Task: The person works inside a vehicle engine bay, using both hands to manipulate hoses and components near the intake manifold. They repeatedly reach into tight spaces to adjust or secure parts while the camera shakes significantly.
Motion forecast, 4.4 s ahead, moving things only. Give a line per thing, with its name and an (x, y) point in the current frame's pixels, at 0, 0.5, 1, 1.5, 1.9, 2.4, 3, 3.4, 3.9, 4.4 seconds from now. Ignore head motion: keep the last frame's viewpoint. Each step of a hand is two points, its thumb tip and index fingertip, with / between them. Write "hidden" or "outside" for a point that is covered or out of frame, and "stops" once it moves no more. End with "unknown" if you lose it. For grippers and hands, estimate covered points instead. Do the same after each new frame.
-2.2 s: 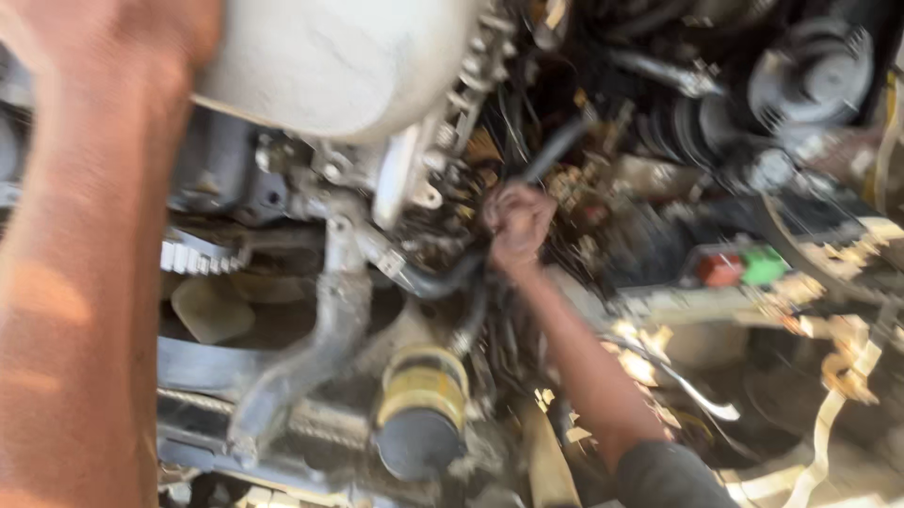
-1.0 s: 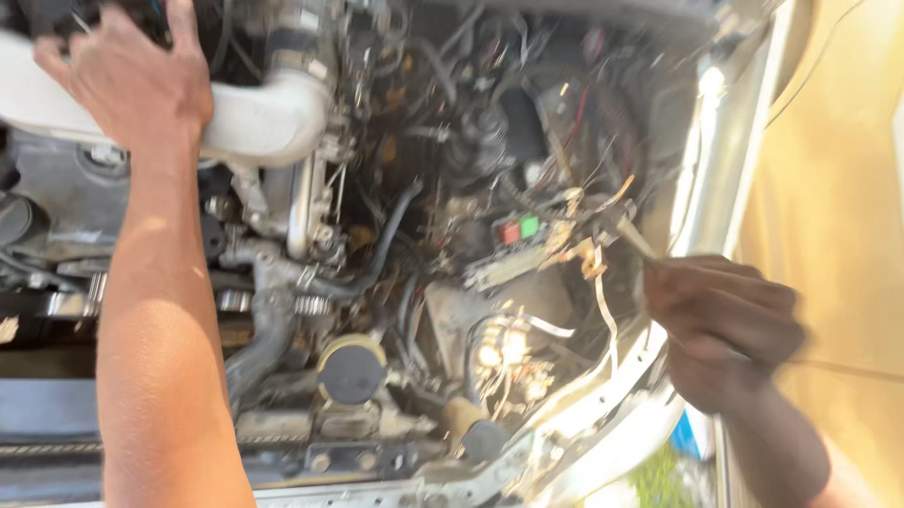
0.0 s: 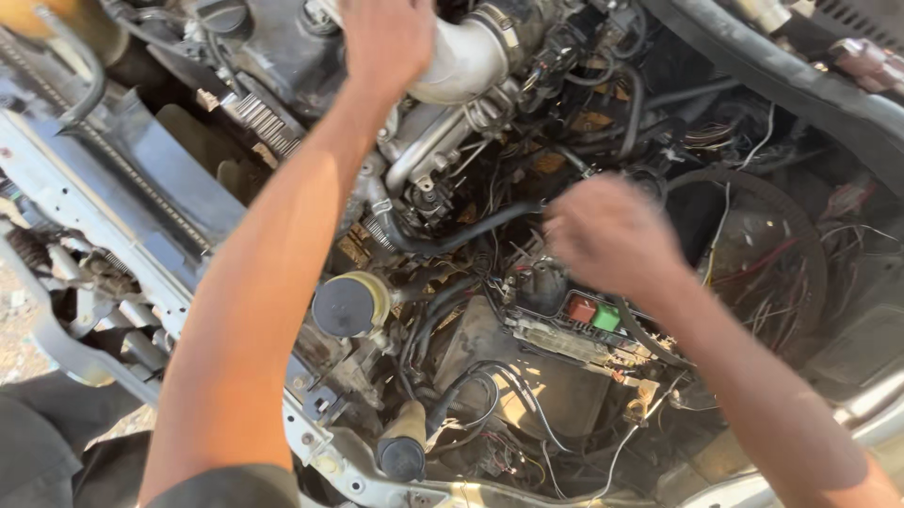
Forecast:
right hand: (571, 213)/(579, 210) (437, 180)/(449, 175) (444, 179)/(455, 178) (454, 186)/(464, 189) (455, 194)/(464, 198) (459, 189)/(465, 195) (456, 170)/(462, 178) (450, 150)/(456, 160) (454, 153)/(459, 161) unknown

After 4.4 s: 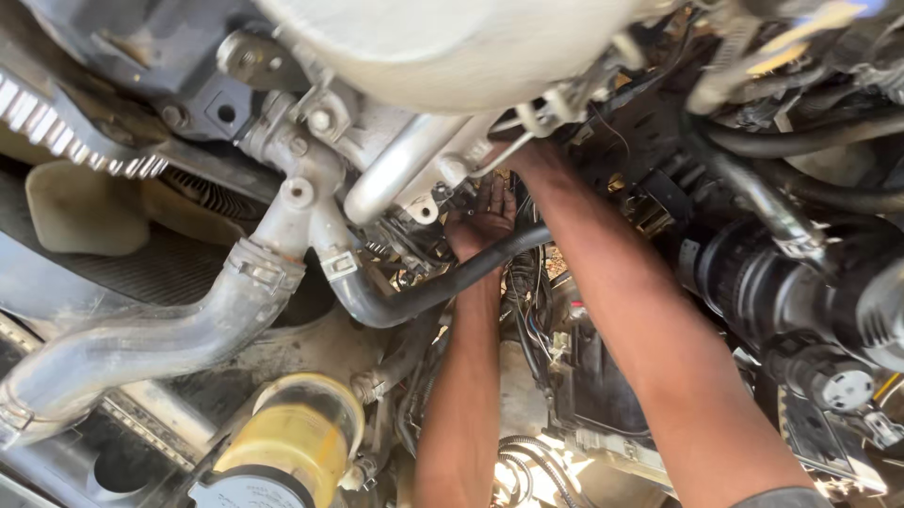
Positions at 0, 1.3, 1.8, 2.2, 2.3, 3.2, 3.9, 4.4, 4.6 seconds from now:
left hand: (449, 198)/(466, 185) (442, 195)/(463, 186) (440, 201)/(460, 193) (459, 200)/(478, 188) (460, 201)/(477, 187) (455, 212)/(469, 196) (457, 220)/(479, 204) (452, 227)/(470, 221) (453, 226)/(471, 230)

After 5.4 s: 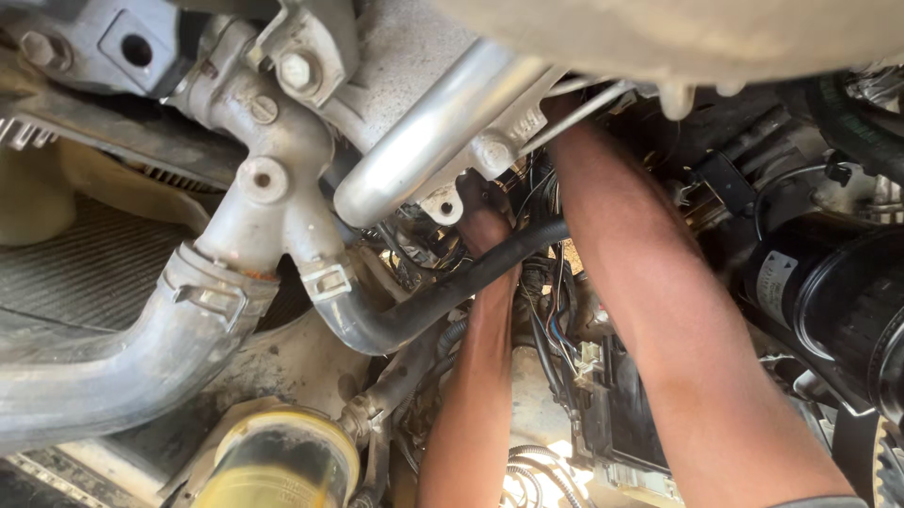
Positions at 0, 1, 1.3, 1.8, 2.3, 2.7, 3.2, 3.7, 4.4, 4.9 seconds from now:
left hand: (460, 179)/(486, 192) (454, 170)/(484, 187) (455, 175)/(485, 190) (456, 149)/(482, 157) (460, 118)/(478, 138) (460, 126)/(484, 137) (456, 125)/(484, 140) (459, 138)/(479, 141) (459, 129)/(477, 145) (454, 138)/(478, 151)
right hand: (490, 68)/(510, 49) (484, 54)/(506, 33) (484, 50)/(507, 27) (466, 49)/(486, 22) (475, 67)/(497, 58) (479, 64)/(503, 59) (469, 54)/(497, 49) (475, 55)/(492, 44) (467, 60)/(480, 29) (471, 64)/(481, 25)

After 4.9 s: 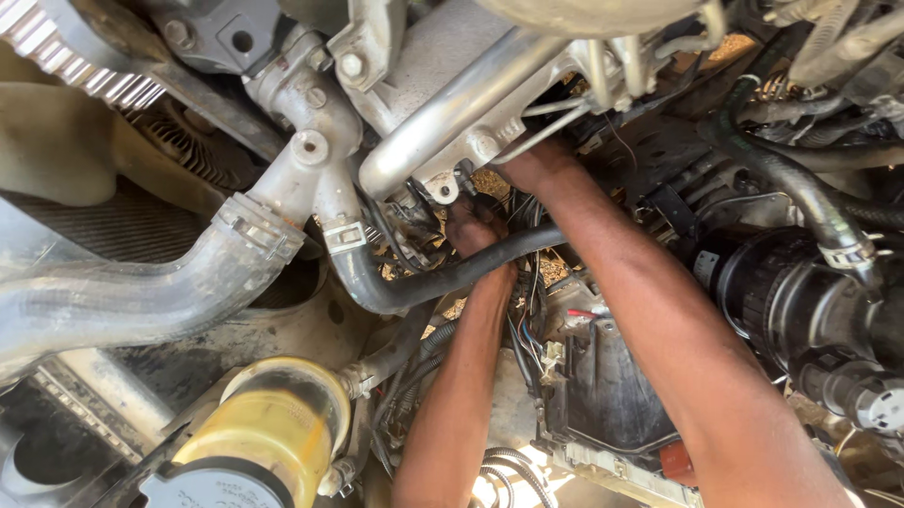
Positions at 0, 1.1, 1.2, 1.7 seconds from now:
right hand: (473, 146)/(482, 121) (486, 188)/(498, 173) (483, 188)/(494, 171) (475, 187)/(491, 167)

